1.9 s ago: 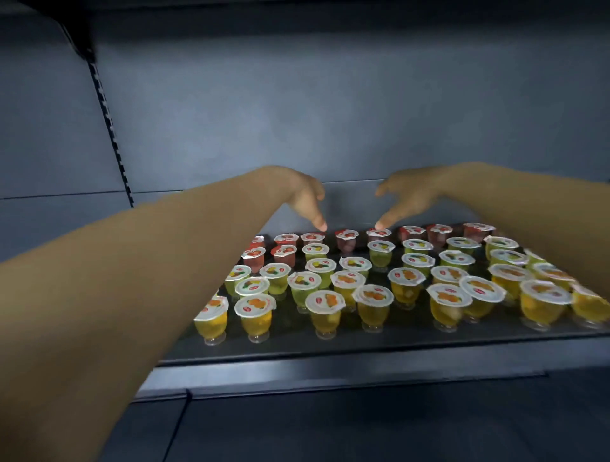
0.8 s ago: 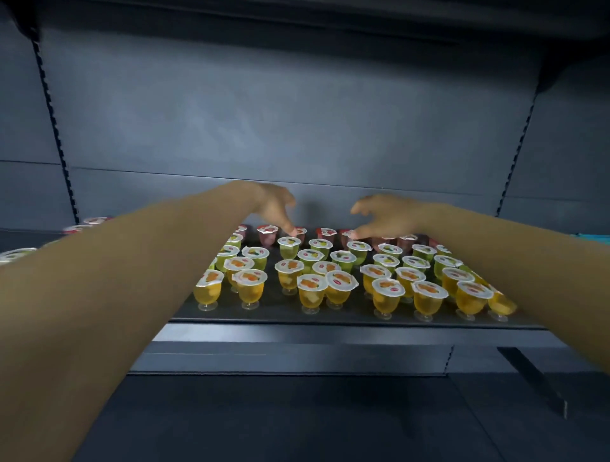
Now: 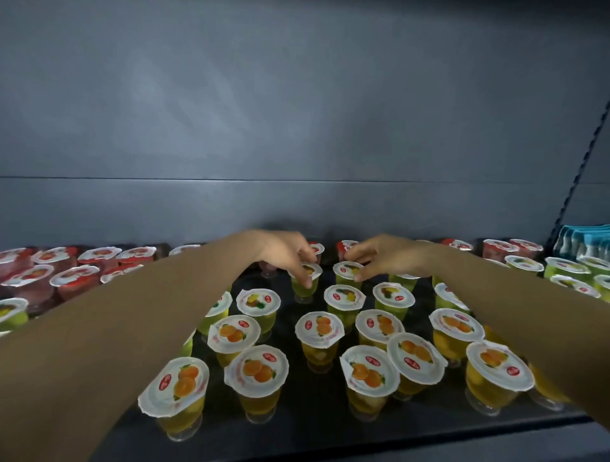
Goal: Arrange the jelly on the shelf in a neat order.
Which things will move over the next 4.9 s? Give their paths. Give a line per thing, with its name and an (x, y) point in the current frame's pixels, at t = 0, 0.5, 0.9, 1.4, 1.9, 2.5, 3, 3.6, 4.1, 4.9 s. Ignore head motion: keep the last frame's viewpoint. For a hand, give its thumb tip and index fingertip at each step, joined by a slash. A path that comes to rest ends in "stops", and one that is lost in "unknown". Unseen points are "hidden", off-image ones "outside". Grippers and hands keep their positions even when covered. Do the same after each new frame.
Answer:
green jelly cup: (305, 279) (294, 275) (273, 273) (266, 274) (266, 274) hidden hidden hidden hidden hidden
green jelly cup: (348, 274) (345, 273) (318, 275) stops
left hand: (309, 288)/(316, 265) (298, 281)/(304, 271) (276, 279)/(286, 265) (267, 281)/(281, 266) (283, 259)/(286, 247) (519, 285)/(480, 219) outside outside/(593, 277) (436, 258)/(412, 237) (404, 272)/(394, 259)
right hand: (352, 276)/(341, 257) (346, 276)/(339, 256) (319, 273)/(310, 255) (315, 274)/(308, 257) (327, 259)/(322, 241) outside/(562, 238) outside outside (484, 260)/(460, 240) (451, 276)/(428, 261)

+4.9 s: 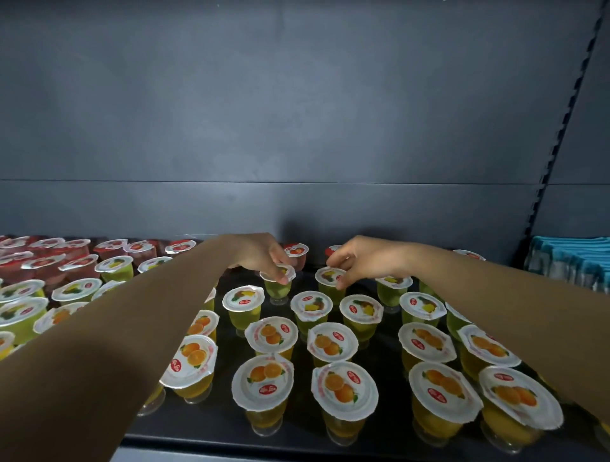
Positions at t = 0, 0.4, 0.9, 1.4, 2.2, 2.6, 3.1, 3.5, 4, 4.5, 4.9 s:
green jelly cup: (277, 281) (251, 274) (249, 274) (247, 275) (247, 275) hidden hidden hidden hidden hidden hidden
green jelly cup: (331, 282) (306, 276) (297, 277) stops
green jelly cup: (393, 288) (393, 288) (393, 288) (393, 288) (393, 288) (393, 288) (393, 288) (393, 288) (396, 284) (369, 282) (348, 278)
green jelly cup: (439, 284) (439, 284) (439, 284) (439, 284) (439, 284) (439, 284) (439, 284) (439, 284) (436, 283) (418, 281) (396, 279)
left hand: (289, 276)/(293, 263) (257, 276)/(262, 261) (254, 275)/(262, 260) (258, 262)/(261, 248) (356, 288)/(351, 213) (487, 361)/(447, 258) (459, 297)/(430, 244) (413, 259)/(393, 251) (413, 289)/(401, 274) (381, 279)/(377, 268) (359, 279)/(356, 264)
right hand: (334, 284)/(323, 267) (309, 281)/(302, 270) (297, 279)/(291, 262) (305, 261)/(303, 245) (505, 309)/(490, 209) outside outside/(592, 255) (482, 258)/(472, 235) (440, 282)/(423, 259) (428, 284)/(421, 275) (403, 283)/(394, 276)

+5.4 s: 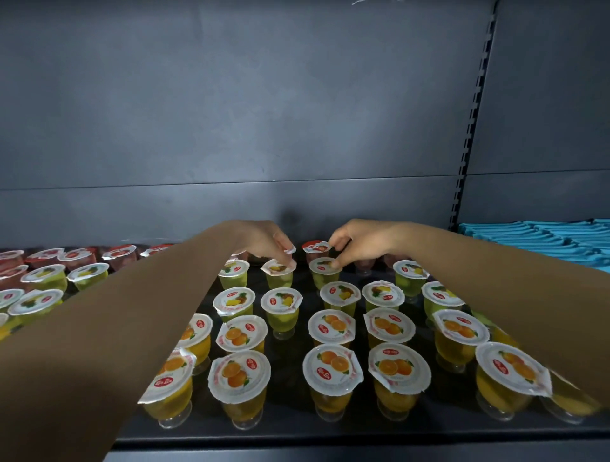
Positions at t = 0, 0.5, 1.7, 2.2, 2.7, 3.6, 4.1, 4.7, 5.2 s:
green jelly cup: (411, 275) (411, 275) (413, 276) (410, 274) (383, 272) (382, 272) (371, 271) stops
green jelly cup: (458, 274) (458, 274) (456, 272) (454, 272) (447, 272) (450, 271) (411, 270) stops
left hand: (295, 264)/(294, 250) (348, 236)/(338, 198) (424, 271)/(417, 260) (422, 273)/(414, 261) (392, 271)/(385, 259) (392, 271)/(384, 258) (380, 273)/(375, 260) (375, 241)/(361, 222) (238, 296)/(245, 236)
right hand: (329, 263)/(326, 247) (427, 254)/(419, 205) (453, 267)/(441, 248) (454, 272)/(440, 256) (439, 270)/(446, 272) (443, 268)/(465, 271) (405, 269)/(415, 270) (425, 244)/(421, 222) (322, 313)/(332, 225)

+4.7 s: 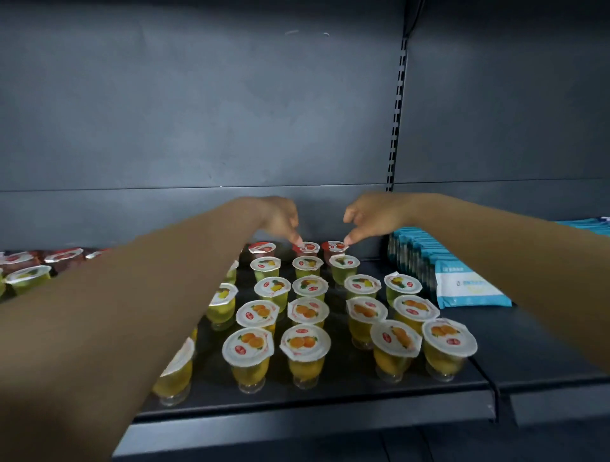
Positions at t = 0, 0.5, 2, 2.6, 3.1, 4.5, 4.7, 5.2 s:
left hand: (303, 239)/(295, 223) (157, 281)/(172, 232) outside outside outside outside outside outside
right hand: (342, 241)/(344, 222) (220, 290)/(241, 222) outside outside outside outside outside outside

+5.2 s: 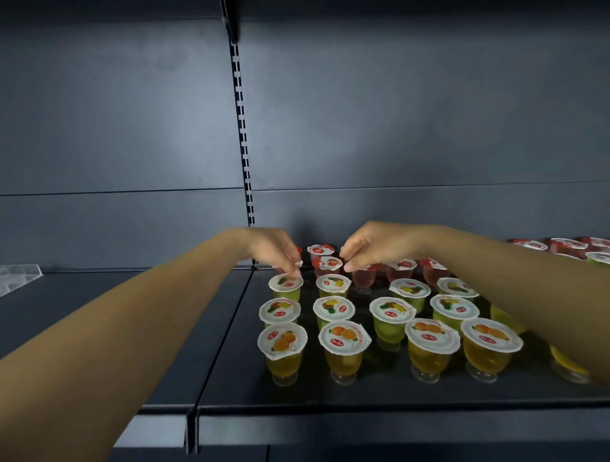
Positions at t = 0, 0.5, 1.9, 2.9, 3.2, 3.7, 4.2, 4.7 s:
green jelly cup: (410, 292) (410, 292) (410, 294) (376, 287) (377, 286) (376, 287) (376, 287) hidden
green jelly cup: (457, 290) (457, 290) (453, 289) (414, 288) stops
left hand: (302, 274)/(300, 269) (383, 267)/(373, 230) (422, 298)/(422, 281) (387, 286)/(385, 278) (386, 288)/(385, 277) (389, 279)/(386, 269) (474, 266)/(449, 231) outside/(588, 265)
right hand: (342, 267)/(337, 257) (451, 288)/(432, 244) (460, 292)/(434, 275) (419, 287)/(404, 271) (420, 287)/(403, 271) (427, 279)/(410, 269) (573, 285)/(530, 238) outside

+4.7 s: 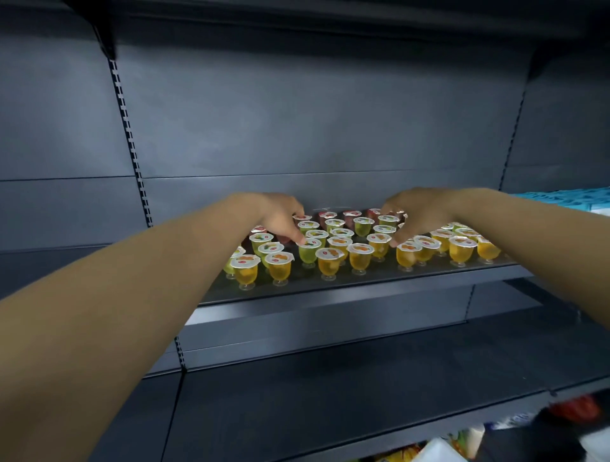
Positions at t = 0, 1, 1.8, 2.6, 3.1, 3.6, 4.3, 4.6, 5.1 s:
green jelly cup: (316, 236) (316, 236) (307, 234) (290, 238) (291, 235) (299, 233) hidden hidden hidden
green jelly cup: (341, 234) (341, 234) (335, 234) (316, 238) stops
left hand: (309, 237)/(305, 212) (329, 229)/(323, 219) (315, 235)/(315, 232) (295, 238)/(299, 233) (298, 233)/(300, 231) (360, 210)/(352, 200) (401, 227)/(390, 218) (396, 228)/(390, 225) (386, 228)/(382, 226)
right hand: (387, 242)/(380, 213) (352, 231)/(341, 218) (339, 237)/(327, 227) (320, 239)/(309, 229) (323, 233)/(312, 225) (385, 211)/(377, 201) (423, 226)/(408, 216) (414, 231)/(398, 221) (407, 232)/(392, 223)

